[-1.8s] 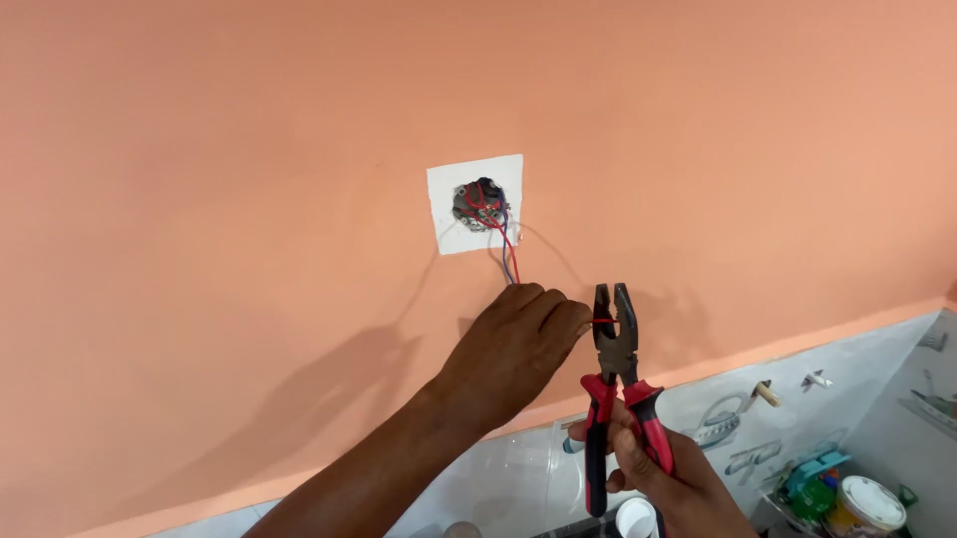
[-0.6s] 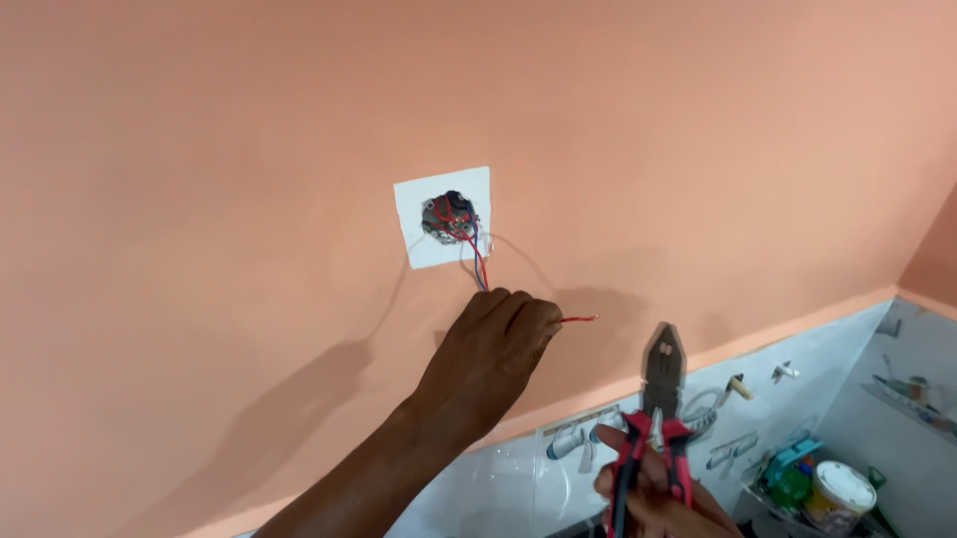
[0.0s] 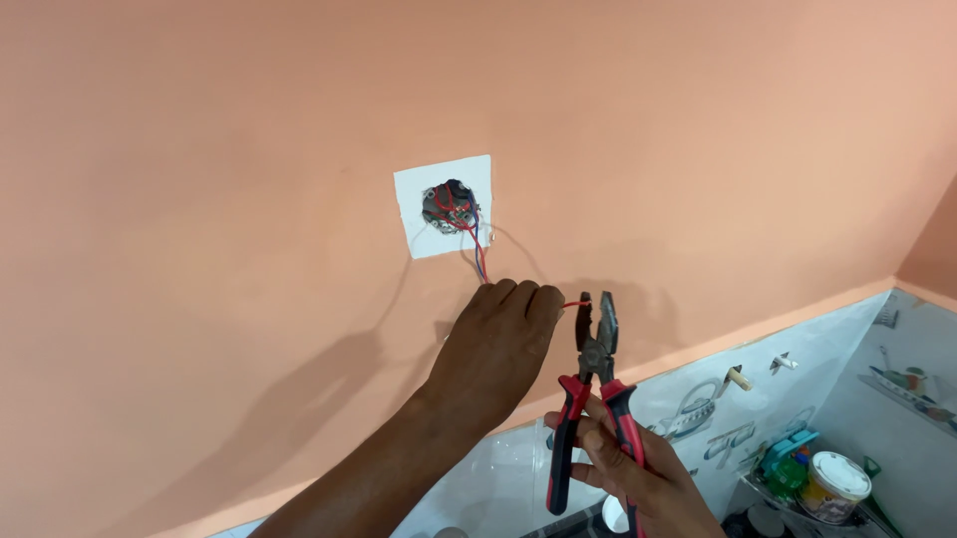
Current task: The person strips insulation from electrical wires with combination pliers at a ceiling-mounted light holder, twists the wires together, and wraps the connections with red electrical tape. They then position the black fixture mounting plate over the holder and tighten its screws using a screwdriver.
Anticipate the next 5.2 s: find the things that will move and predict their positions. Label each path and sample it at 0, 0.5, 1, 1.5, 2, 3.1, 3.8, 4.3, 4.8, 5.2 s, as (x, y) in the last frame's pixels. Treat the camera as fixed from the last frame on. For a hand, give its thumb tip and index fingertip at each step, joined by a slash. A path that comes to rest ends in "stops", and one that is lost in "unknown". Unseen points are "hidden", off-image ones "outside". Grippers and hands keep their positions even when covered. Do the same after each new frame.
red and black combination pliers: (597, 389) (585, 380) (596, 371) (568, 326) (581, 355) (654, 372) (597, 379) (593, 372) (587, 368) (587, 363)
red electrical wires: (516, 297) (515, 298) (519, 286) (507, 259) (504, 275) (493, 288) (511, 293) (505, 279) (505, 279) (500, 270)
left hand: (532, 329)/(542, 313) (521, 341)/(536, 326) (527, 332)/(551, 308) (548, 286)/(536, 287) (526, 315)/(540, 296) (502, 309)/(512, 288) (545, 331)/(556, 300) (529, 336)/(543, 305) (534, 335)/(538, 309) (527, 325)/(537, 302)
right hand: (600, 427)/(577, 395) (581, 408)/(563, 414) (578, 402)/(579, 428) (547, 362)/(547, 353) (581, 378)/(556, 392) (667, 406)/(651, 370) (586, 415)/(593, 432) (593, 406)/(582, 406) (587, 403)/(573, 377) (577, 402)/(576, 417)

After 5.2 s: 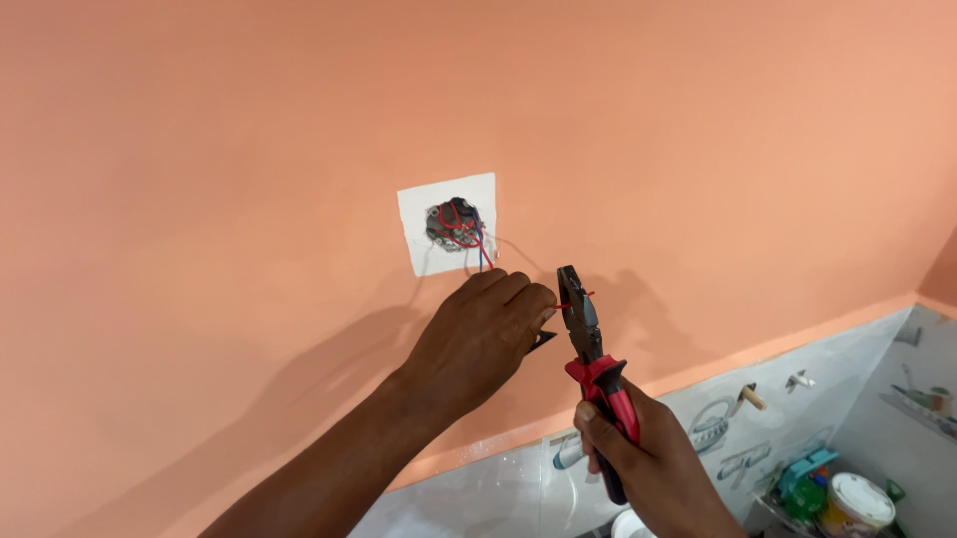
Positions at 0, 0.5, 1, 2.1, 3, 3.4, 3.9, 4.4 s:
red and black combination pliers: (595, 372) (559, 326) (578, 340) (592, 366) (580, 363) (573, 349) (554, 318) (558, 329)
red electrical wires: (508, 281) (494, 261) (487, 272) (500, 274) (503, 273) (501, 266) (486, 252) (479, 255)
left hand: (534, 334)/(544, 312) (530, 274)/(526, 280) (552, 365)/(526, 297) (524, 310)/(534, 285) (530, 325)/(542, 283) (528, 299)/(531, 290) (521, 273)/(513, 274) (543, 352)/(506, 287)
right hand: (585, 410)/(584, 427) (537, 353)/(532, 360) (576, 370)/(555, 369) (594, 405)/(573, 377) (572, 390)/(574, 411) (560, 373)/(554, 374) (537, 342)/(541, 312) (559, 358)/(547, 370)

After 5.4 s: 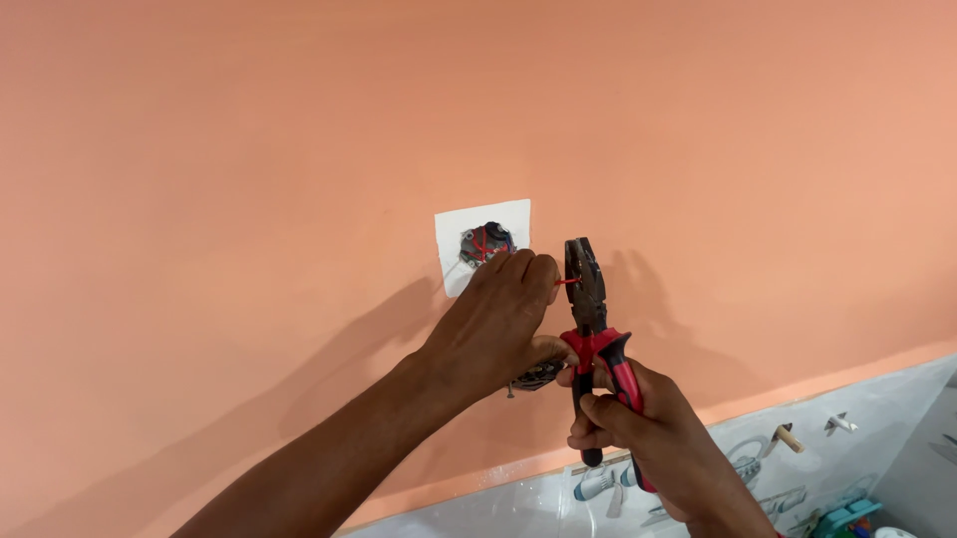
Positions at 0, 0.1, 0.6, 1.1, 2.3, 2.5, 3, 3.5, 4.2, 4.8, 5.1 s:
red and black combination pliers: (594, 345) (595, 344) (594, 343) (593, 338) (587, 349) (609, 352) (653, 365) (607, 371) (532, 337) stops
red electrical wires: (516, 266) (514, 265) (511, 265) (510, 265) (517, 270) (511, 268) (490, 221) (491, 254) stops
left hand: (563, 363)/(541, 297) (559, 352)/(541, 293) (565, 358)/(537, 299) (569, 355)/(532, 298) (559, 368)/(527, 301) (477, 288)/(503, 266) (451, 231)/(469, 206) (470, 233)/(466, 224) (457, 234)/(463, 221) (457, 240)/(459, 226) (459, 242)/(460, 229)
right hand: (586, 388)/(572, 389) (593, 395)/(575, 386) (588, 400)/(572, 390) (582, 395)/(569, 383) (581, 399)/(563, 395) (600, 396)/(581, 388) (650, 424)/(630, 389) (612, 426)/(598, 403) (545, 363)/(521, 365) (533, 362)/(517, 374) (534, 376)/(522, 398)

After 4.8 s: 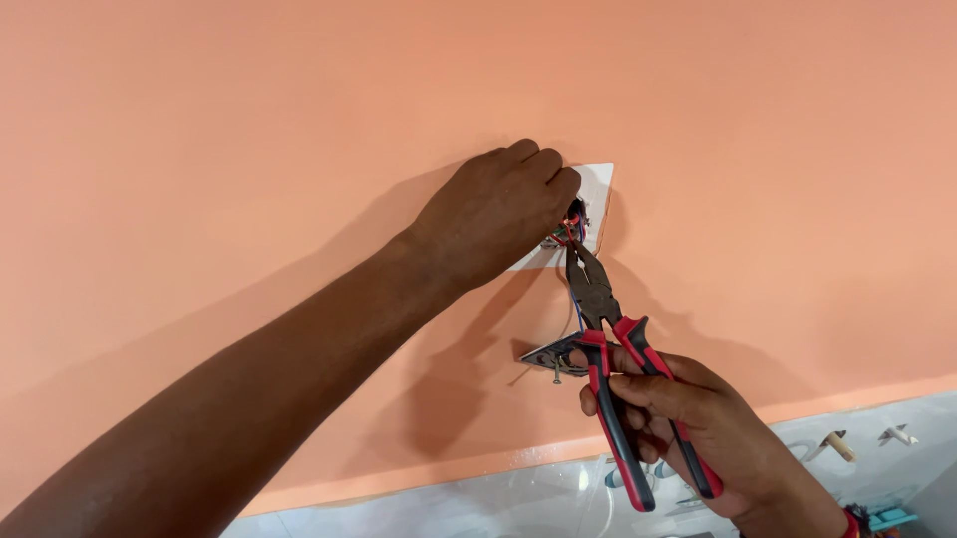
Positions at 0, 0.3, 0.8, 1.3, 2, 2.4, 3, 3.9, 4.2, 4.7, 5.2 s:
red and black combination pliers: (610, 338) (614, 340) (630, 323) (635, 306) (647, 279) (657, 321) (629, 320) (629, 319) (631, 319) (661, 310) (650, 362)
red electrical wires: (568, 226) (569, 226) (571, 232) (551, 231) (544, 234) (559, 239) (563, 239) (570, 238) (573, 242) (580, 253) (580, 250)
left hand: (537, 210)/(542, 194) (539, 214)/(542, 197) (555, 230)/(564, 217) (540, 259)/(545, 262) (549, 281)/(559, 268) (555, 278)/(547, 274) (560, 281)/(553, 270) (566, 275)/(556, 261) (564, 278)/(558, 260) (559, 276)/(561, 259) (559, 255)/(552, 245)
right hand: (615, 365)/(590, 376) (617, 383)/(596, 407) (641, 364)/(610, 368) (661, 336)/(609, 328) (674, 314)/(691, 324) (681, 358)/(656, 353) (650, 337)/(607, 337) (657, 342)/(625, 345) (657, 351)/(617, 343) (698, 354)/(702, 340) (664, 393)/(645, 401)

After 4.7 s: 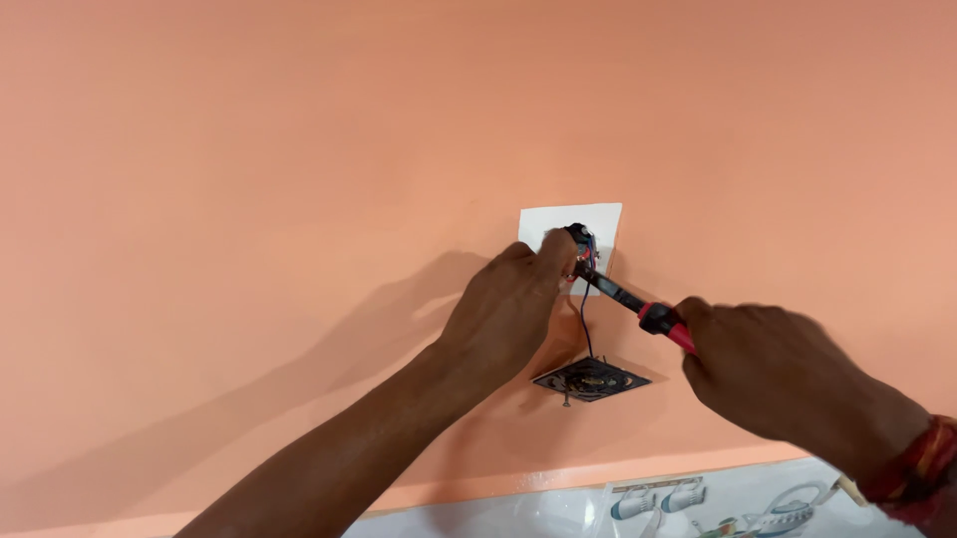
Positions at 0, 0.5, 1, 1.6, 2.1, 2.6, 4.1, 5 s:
red and black combination pliers: (655, 317) (642, 367) (586, 337) (587, 343) (619, 349) (645, 344) (619, 336) (599, 330)
red electrical wires: (577, 262) (576, 259) (563, 234) (566, 239) (560, 254) (557, 257) (542, 254) (531, 249)
left hand: (556, 284)/(558, 267) (556, 264)/(550, 255) (543, 212)/(544, 192) (538, 222)/(548, 204) (513, 285)/(538, 267) (520, 306)/(541, 276) (516, 310)/(538, 283) (518, 301)/(532, 287)
right hand: (689, 360)/(694, 347) (653, 397)/(637, 404) (615, 363)/(548, 349) (603, 365)/(556, 355) (645, 376)/(599, 367) (649, 377)/(658, 396) (610, 371)/(623, 376) (591, 369)/(597, 363)

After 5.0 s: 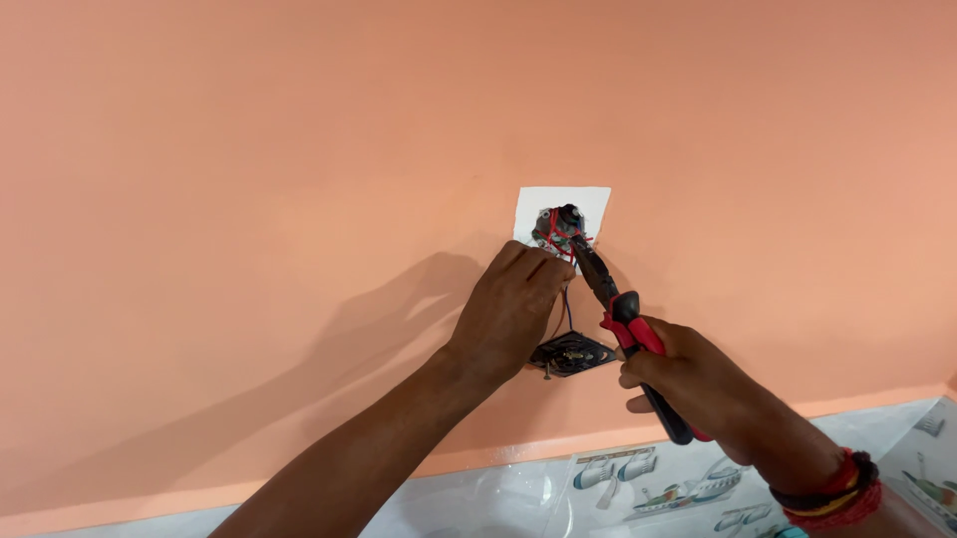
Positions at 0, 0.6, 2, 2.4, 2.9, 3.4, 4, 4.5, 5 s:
red and black combination pliers: (622, 317) (614, 310) (599, 332) (602, 326) (624, 324) (633, 326) (620, 326) (599, 318) (667, 404)
left hand: (547, 288)/(563, 274) (561, 285)/(558, 267) (549, 260)/(536, 238) (560, 263)/(552, 245) (543, 268)/(545, 247) (517, 256)/(531, 232) (565, 226)/(568, 210) (556, 228)/(564, 208) (522, 247)/(559, 215)
right hand: (619, 353)/(616, 349) (626, 358)/(641, 313) (634, 367)/(570, 347) (629, 361)/(570, 336) (627, 358)/(610, 358) (655, 357)/(646, 357) (627, 355)/(616, 365) (607, 342)/(589, 349) (676, 446)/(655, 420)

